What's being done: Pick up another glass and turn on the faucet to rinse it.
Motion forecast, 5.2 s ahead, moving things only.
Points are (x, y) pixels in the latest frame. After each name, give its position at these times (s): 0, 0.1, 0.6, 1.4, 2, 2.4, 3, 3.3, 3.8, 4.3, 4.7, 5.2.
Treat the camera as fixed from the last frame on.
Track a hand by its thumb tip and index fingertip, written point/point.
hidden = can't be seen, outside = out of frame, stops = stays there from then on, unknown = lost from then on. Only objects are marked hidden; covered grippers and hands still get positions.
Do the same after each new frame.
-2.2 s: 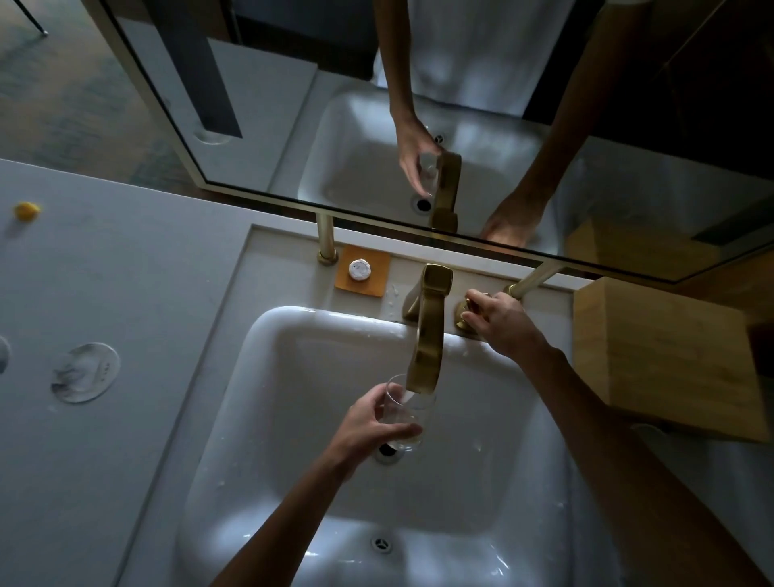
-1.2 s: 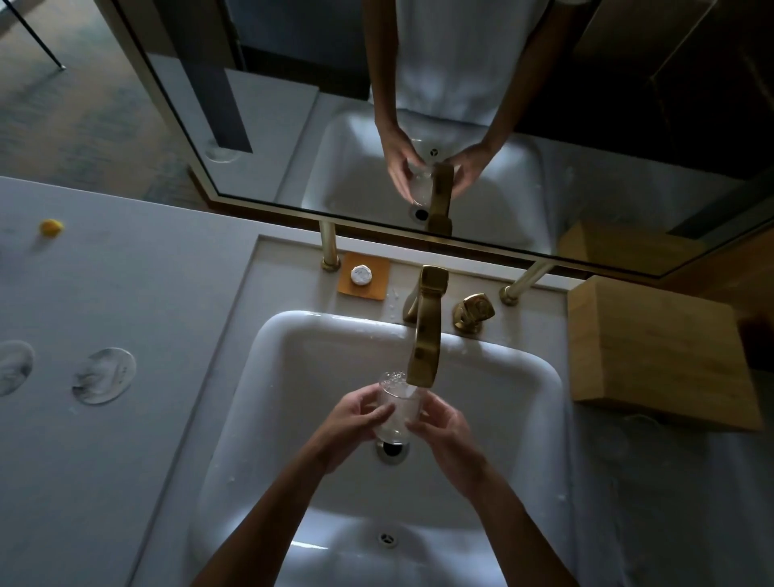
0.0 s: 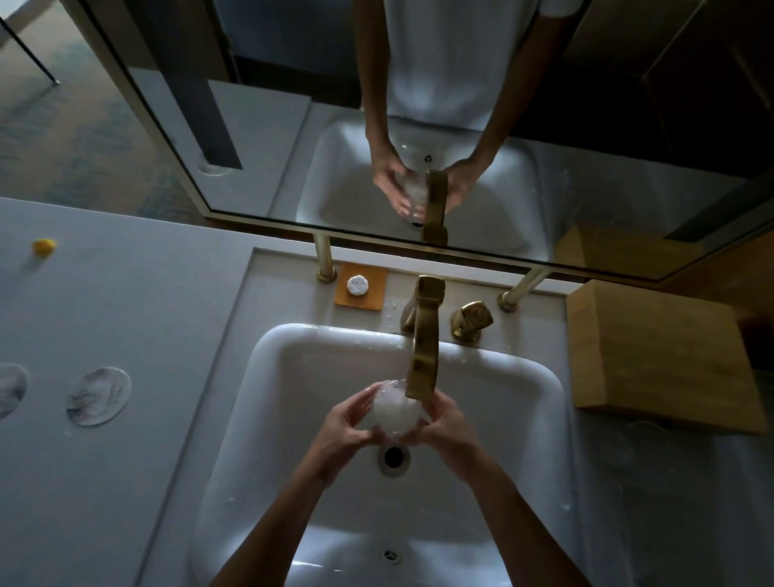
clear drinking glass: (397, 409) (393, 413) (402, 407) (404, 410) (400, 417) (396, 421) (397, 421) (397, 422) (397, 421) (395, 420) (390, 424) (396, 423)
left hand: (390, 444)/(382, 392) (389, 447)/(381, 394) (398, 445)/(387, 391) (404, 441)/(395, 389) (387, 398)/(404, 402) (382, 392)/(405, 399) (387, 393)/(406, 401) (404, 399)/(396, 404) (383, 392)/(408, 400) (383, 397)/(400, 405) (380, 393)/(403, 410) (408, 399)/(396, 398)
right hand: (400, 444)/(397, 393) (399, 448)/(397, 396) (409, 447)/(401, 392) (410, 447)/(402, 393) (409, 419)/(401, 396) (404, 407)/(399, 402) (428, 398)/(392, 402) (427, 399)/(394, 405) (410, 396)/(396, 404) (410, 389)/(392, 401) (396, 400)/(403, 404) (405, 392)/(393, 402)

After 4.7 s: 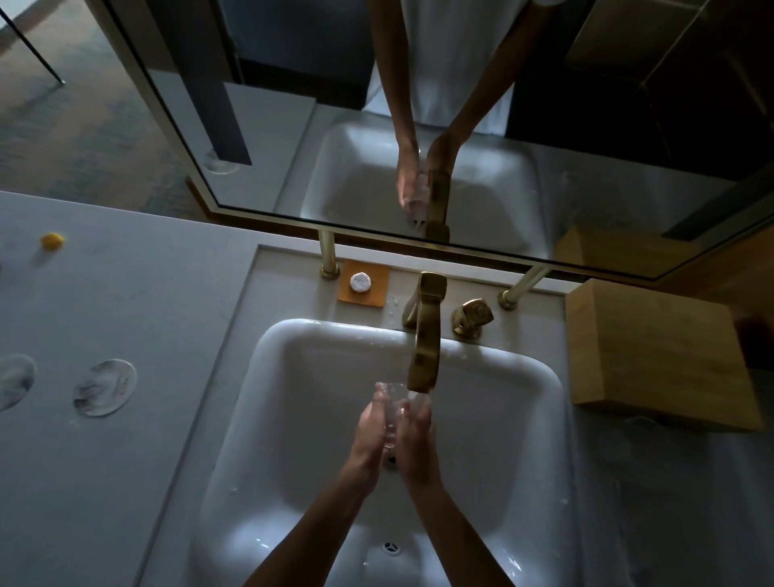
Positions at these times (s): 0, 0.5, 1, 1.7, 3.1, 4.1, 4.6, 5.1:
left hand: (382, 388)/(404, 404) (410, 392)/(397, 393) (399, 390)/(398, 399) (397, 381)/(416, 398) (403, 394)/(396, 392) (412, 447)/(408, 396) (416, 449)/(402, 396) (418, 445)/(404, 391)
right hand: (398, 394)/(404, 399) (407, 387)/(395, 397) (404, 400)/(399, 400) (414, 393)/(402, 405) (409, 399)/(394, 410) (412, 437)/(404, 396) (457, 401)/(455, 393) (460, 322)/(486, 308)

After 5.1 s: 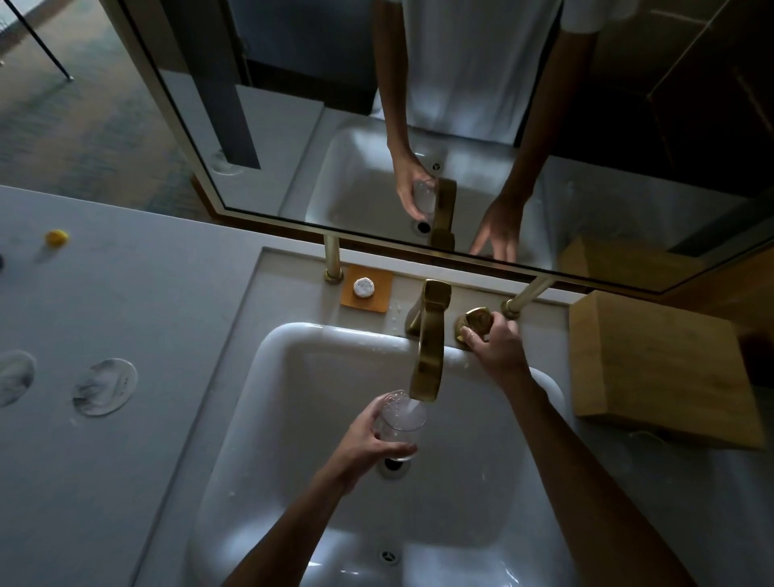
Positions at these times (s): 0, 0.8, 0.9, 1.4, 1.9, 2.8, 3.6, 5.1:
clear drinking glass: (400, 425) (401, 425) (401, 425) (401, 424) (396, 430) (398, 498) (371, 489) (363, 498)
left hand: (418, 454)/(405, 399) (417, 456)/(404, 404) (417, 456)/(405, 404) (417, 455)/(402, 402) (416, 460)/(401, 406) (388, 519)/(390, 459) (365, 515)/(365, 445) (391, 462)/(359, 469)
right hand: (463, 331)/(488, 318) (470, 324)/(488, 315) (467, 330)/(475, 310) (464, 336)/(473, 307) (485, 341)/(482, 311) (388, 535)/(403, 472) (364, 523)/(375, 464) (386, 499)/(370, 511)

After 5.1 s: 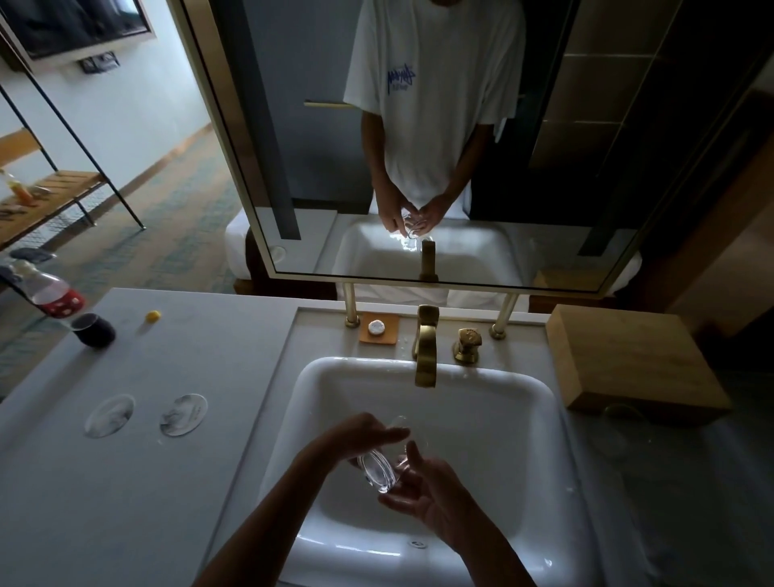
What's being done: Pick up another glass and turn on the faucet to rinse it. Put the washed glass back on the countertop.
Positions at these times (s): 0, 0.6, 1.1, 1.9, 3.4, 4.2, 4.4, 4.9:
clear drinking glass: (386, 460) (386, 467) (380, 475) (408, 461) (693, 459) (695, 442) (693, 442) (684, 445)
left hand: (404, 429)/(382, 449) (400, 433)/(380, 460) (389, 445)/(386, 467) (395, 474)/(403, 433) (555, 493)/(520, 468) stops
right hand: (401, 447)/(392, 469) (397, 449)/(394, 479) (388, 455)/(386, 473) (392, 492)/(402, 443) (686, 486)/(697, 442) (683, 452)/(690, 427) (682, 454)/(690, 427) (676, 465)/(687, 440)

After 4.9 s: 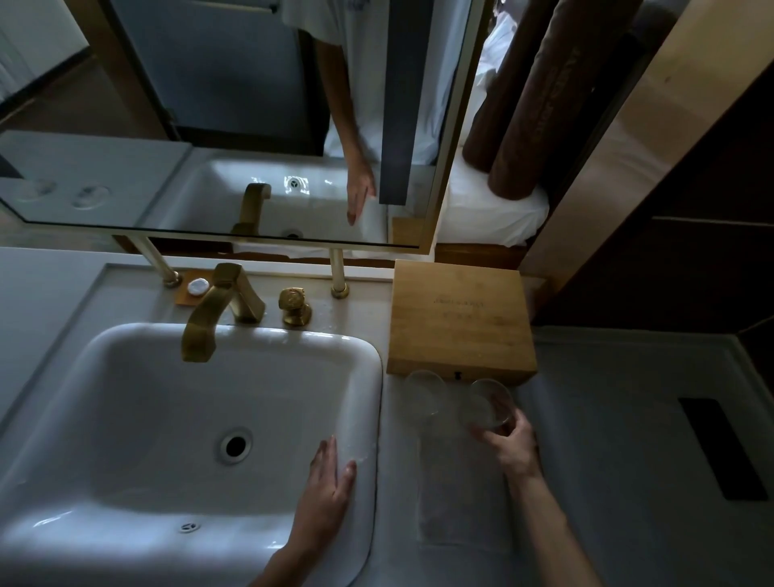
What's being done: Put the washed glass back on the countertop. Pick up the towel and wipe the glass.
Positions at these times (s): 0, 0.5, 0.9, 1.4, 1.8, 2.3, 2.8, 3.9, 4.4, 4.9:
clear drinking glass: (423, 398) (423, 398) (423, 398) (423, 398) (425, 398) (416, 410) (296, 475) (212, 495) (214, 493) (209, 483)
small white towel: (463, 491) (463, 491) (463, 491) (463, 491) (463, 491) (463, 491) (463, 491) (475, 491) (468, 493) (372, 470)
left hand: (348, 464)/(329, 436) (337, 465)/(335, 463) (288, 534)/(286, 534) (270, 539)/(260, 555) (270, 542)/(261, 557) (272, 537)/(260, 559) (241, 501)/(258, 463) (194, 510)/(223, 460) (197, 500)/(219, 460) (190, 490)/(212, 459)
right hand: (466, 431)/(495, 401) (484, 447)/(515, 428) (471, 478)/(482, 453) (407, 438)/(454, 408) (390, 404)/(440, 379) (380, 426)/(427, 390) (268, 495)/(304, 439) (482, 479)/(515, 494) (471, 478)/(490, 487) (391, 452)/(391, 442)

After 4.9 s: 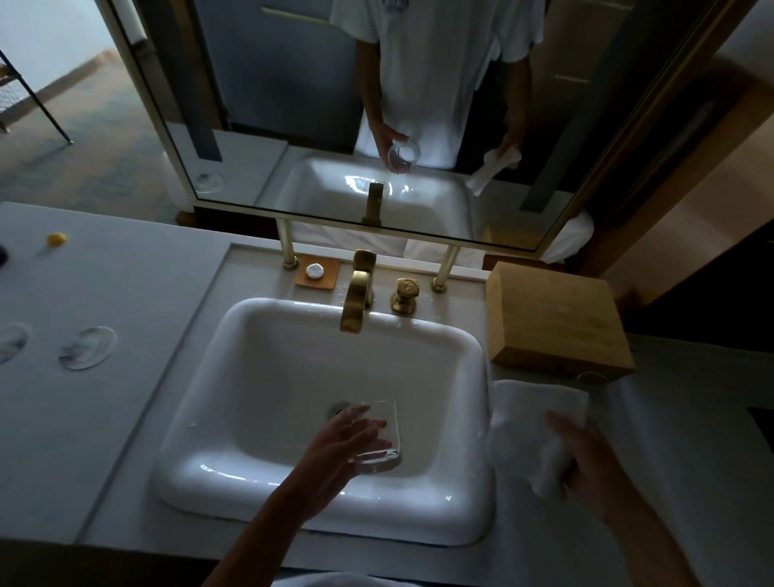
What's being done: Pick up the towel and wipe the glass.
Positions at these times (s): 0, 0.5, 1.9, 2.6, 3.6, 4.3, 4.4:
clear drinking glass: (376, 436) (356, 424) (335, 397) (337, 395) (342, 395) (336, 395) (334, 400)
small white towel: (535, 431) (375, 420) (348, 394) (350, 380) (342, 375) (363, 384) (361, 393)
left hand: (375, 436)/(376, 416) (367, 407)/(367, 398) (344, 368)/(338, 372) (353, 368)/(346, 371) (350, 369)/(352, 387) (334, 358)/(357, 386) (341, 361)/(361, 388)
right hand: (546, 418)/(539, 412) (359, 416)/(380, 380) (342, 373)/(356, 358) (350, 363)/(362, 348) (336, 371)/(382, 337) (364, 369)/(361, 384) (347, 402)/(349, 389)

